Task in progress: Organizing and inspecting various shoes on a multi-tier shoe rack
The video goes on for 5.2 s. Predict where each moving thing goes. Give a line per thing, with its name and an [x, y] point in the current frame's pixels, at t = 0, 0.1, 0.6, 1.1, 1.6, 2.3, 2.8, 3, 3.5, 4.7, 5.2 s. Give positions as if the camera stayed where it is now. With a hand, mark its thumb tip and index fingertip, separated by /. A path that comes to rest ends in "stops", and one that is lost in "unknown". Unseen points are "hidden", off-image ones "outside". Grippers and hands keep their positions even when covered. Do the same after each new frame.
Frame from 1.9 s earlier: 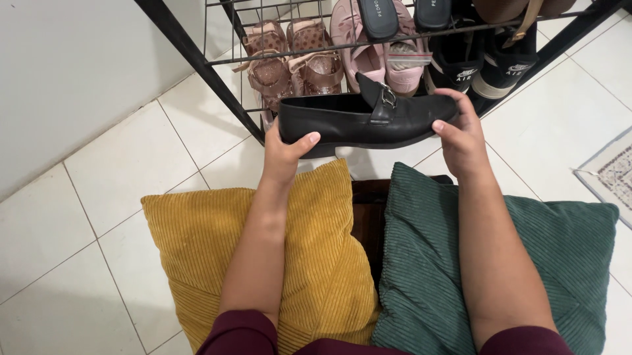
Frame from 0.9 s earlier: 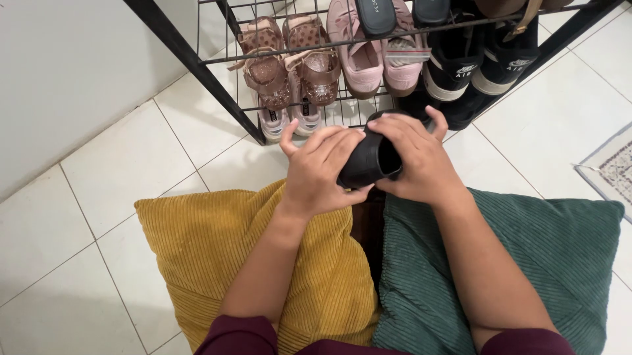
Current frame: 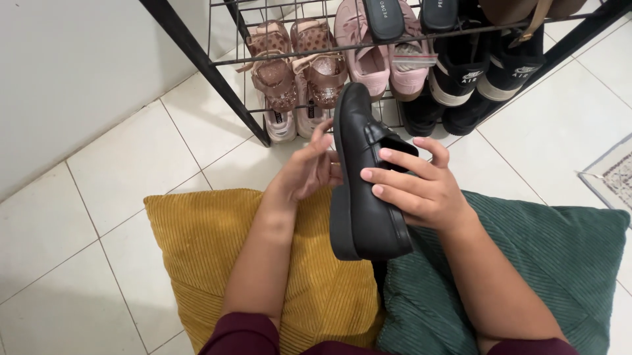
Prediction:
black leather loafer with buckle: [365, 173] [366, 172] [336, 135] [318, 113] [325, 118] [324, 118] [322, 115] [322, 115] [328, 117] [325, 117] [315, 110]
left hand: [325, 138]/[337, 124] [335, 146]/[337, 124] [311, 141]/[287, 105] [327, 144]/[257, 109] [330, 149]/[286, 113] [330, 150]/[286, 113] [330, 145]/[281, 110] [329, 145]/[281, 112] [334, 146]/[278, 107] [330, 147]/[285, 111] [319, 138]/[265, 103]
right hand: [395, 210]/[370, 192] [395, 207]/[371, 191] [408, 170]/[419, 118] [387, 161]/[394, 126] [388, 157]/[401, 131] [388, 157]/[395, 132] [386, 154]/[388, 133] [387, 154]/[392, 130] [386, 156]/[402, 120] [388, 155]/[392, 131] [387, 173]/[402, 115]

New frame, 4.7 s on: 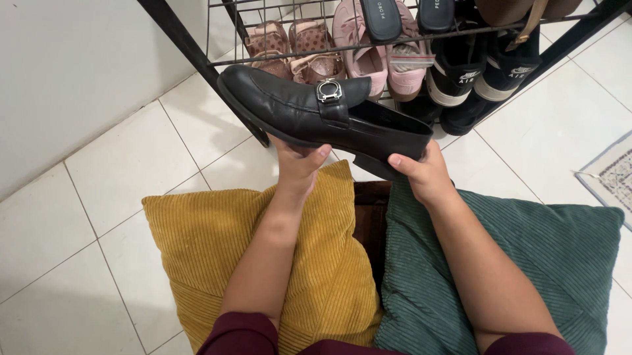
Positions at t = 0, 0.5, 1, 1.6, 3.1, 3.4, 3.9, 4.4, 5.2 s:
black leather loafer with buckle: [326, 117] [315, 111] [311, 103] [325, 26] [306, 3] outside stops
black leather loafer with buckle: hidden hidden hidden hidden hidden outside outside outside [379, 82]
left hand: [330, 147]/[286, 111] [320, 138]/[266, 104] [301, 128]/[266, 97] [275, 122]/[259, 103] [276, 122]/[260, 104] [280, 121]/[265, 105] [258, 45]/[235, 33] outside [299, 166]/[240, 114]
right hand: [388, 155]/[392, 132] [388, 173]/[402, 116] [379, 173]/[398, 157] [322, 87]/[353, 64] [319, 41]/[314, 12] [336, 89]/[350, 53] [399, 143]/[401, 140] [401, 148]/[401, 148] [403, 128]/[410, 109]

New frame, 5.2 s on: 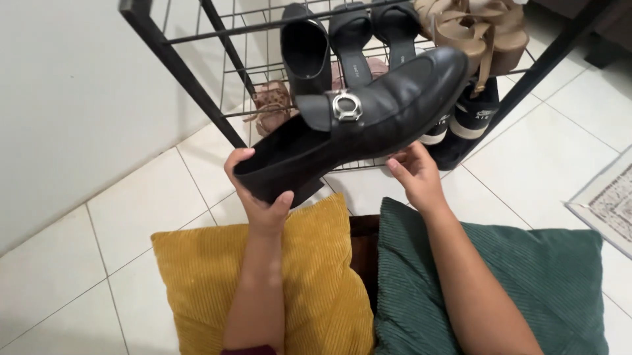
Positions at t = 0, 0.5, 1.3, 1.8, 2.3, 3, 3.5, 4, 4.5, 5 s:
black leather loafer with buckle: [305, 49] [305, 49] [305, 49] [305, 49] [305, 49] [305, 49] [305, 49] [304, 57] [287, 60] [287, 59]
black leather loafer with buckle: [351, 123] [328, 119] [311, 120] [238, 128] [168, 138] [233, 68] [233, 69] [235, 81] stops
left hand: [291, 192]/[244, 151] [283, 178]/[247, 150] [269, 180]/[235, 149] [208, 201]/[152, 170] [193, 182]/[119, 175] [269, 94]/[234, 94] [268, 88]/[231, 89] [338, 99]/[309, 71] [314, 104]/[285, 86] [313, 106]/[286, 81]
right hand: [388, 162]/[392, 146] [385, 169]/[385, 154] [387, 167]/[386, 159] [384, 168]/[385, 160] [385, 171]/[385, 161] [382, 174]/[383, 164] [379, 175]/[379, 169] [378, 178]/[379, 172] [376, 180]/[376, 173] [375, 183]/[375, 177]

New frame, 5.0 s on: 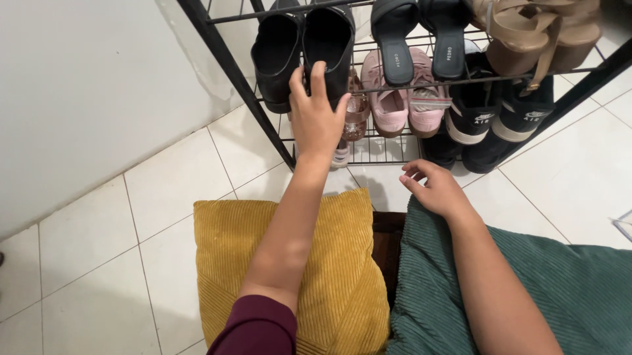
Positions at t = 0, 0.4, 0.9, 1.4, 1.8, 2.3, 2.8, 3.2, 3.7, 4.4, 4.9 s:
black leather loafer with buckle: [329, 43] [327, 76] stops
pink glitter child's sandal: [357, 113] [357, 113] [357, 113] [357, 113] [357, 113] [357, 113] [357, 113] [357, 113] [357, 113] [349, 118] [343, 118]
left hand: [347, 95]/[323, 67] [356, 150]/[350, 137] [354, 152]/[356, 146] [351, 148]/[352, 146] [359, 165]/[358, 144] [334, 150]/[328, 141] [316, 141]/[304, 134] [304, 140]/[292, 134] [342, 147]/[333, 131] [355, 146]/[349, 129] [345, 144]/[338, 132]
right hand: [403, 179]/[403, 172] [405, 181]/[404, 169] [412, 177]/[410, 168] [413, 175]/[413, 161] [411, 176]/[411, 169] [412, 177]/[411, 171] [412, 178]/[411, 173] [411, 181]/[409, 175] [409, 182]/[407, 176] stops

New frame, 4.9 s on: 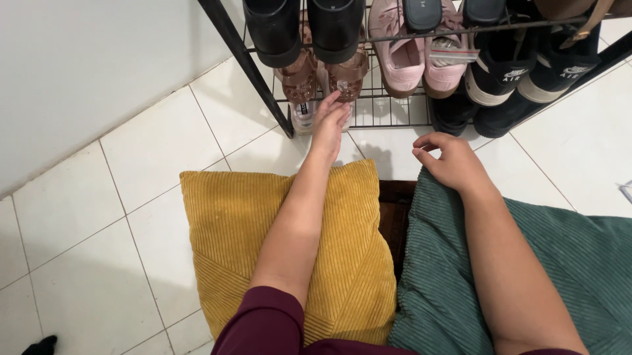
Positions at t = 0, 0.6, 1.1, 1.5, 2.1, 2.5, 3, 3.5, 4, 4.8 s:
left hand: [347, 107]/[339, 92] [348, 111]/[344, 100] [367, 123]/[373, 103] [409, 128]/[413, 94] [391, 111]/[389, 93] [393, 116]/[392, 103] [389, 119]/[389, 104] [388, 120]/[389, 107] [381, 118]/[383, 107] [376, 108]/[378, 105]
right hand: [417, 154]/[415, 147] [418, 148]/[417, 135] [418, 148]/[416, 134] [418, 147]/[416, 136] [418, 149]/[416, 137] [425, 132]/[435, 108] [435, 122]/[447, 95] [429, 124]/[444, 98] [427, 133]/[429, 125] [428, 131]/[429, 123]

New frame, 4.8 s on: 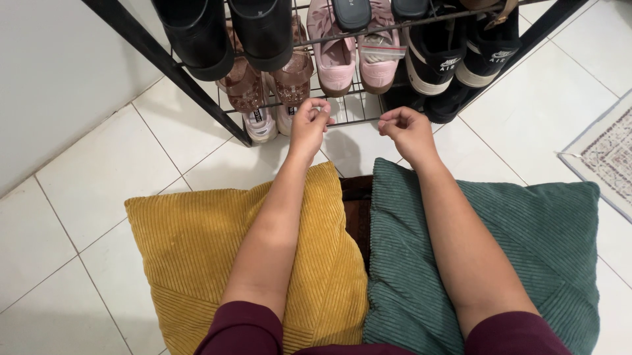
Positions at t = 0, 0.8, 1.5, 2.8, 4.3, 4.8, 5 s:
black and white Nike sneaker: [434, 51] [434, 51] [432, 50] [444, 65] [339, 82] [375, 98] [374, 100]
left hand: [327, 108]/[328, 104] [321, 104]/[325, 103] [322, 108]/[326, 105] [324, 110]/[325, 104] [344, 151]/[333, 104] [361, 169]/[355, 125] [361, 168]/[359, 128]
right hand: [380, 125]/[380, 117] [468, 79]/[505, 59] [409, 93]/[465, 41] [439, 120]/[472, 86] [441, 168]/[449, 126] [408, 153]/[425, 147] [434, 142]/[439, 139]

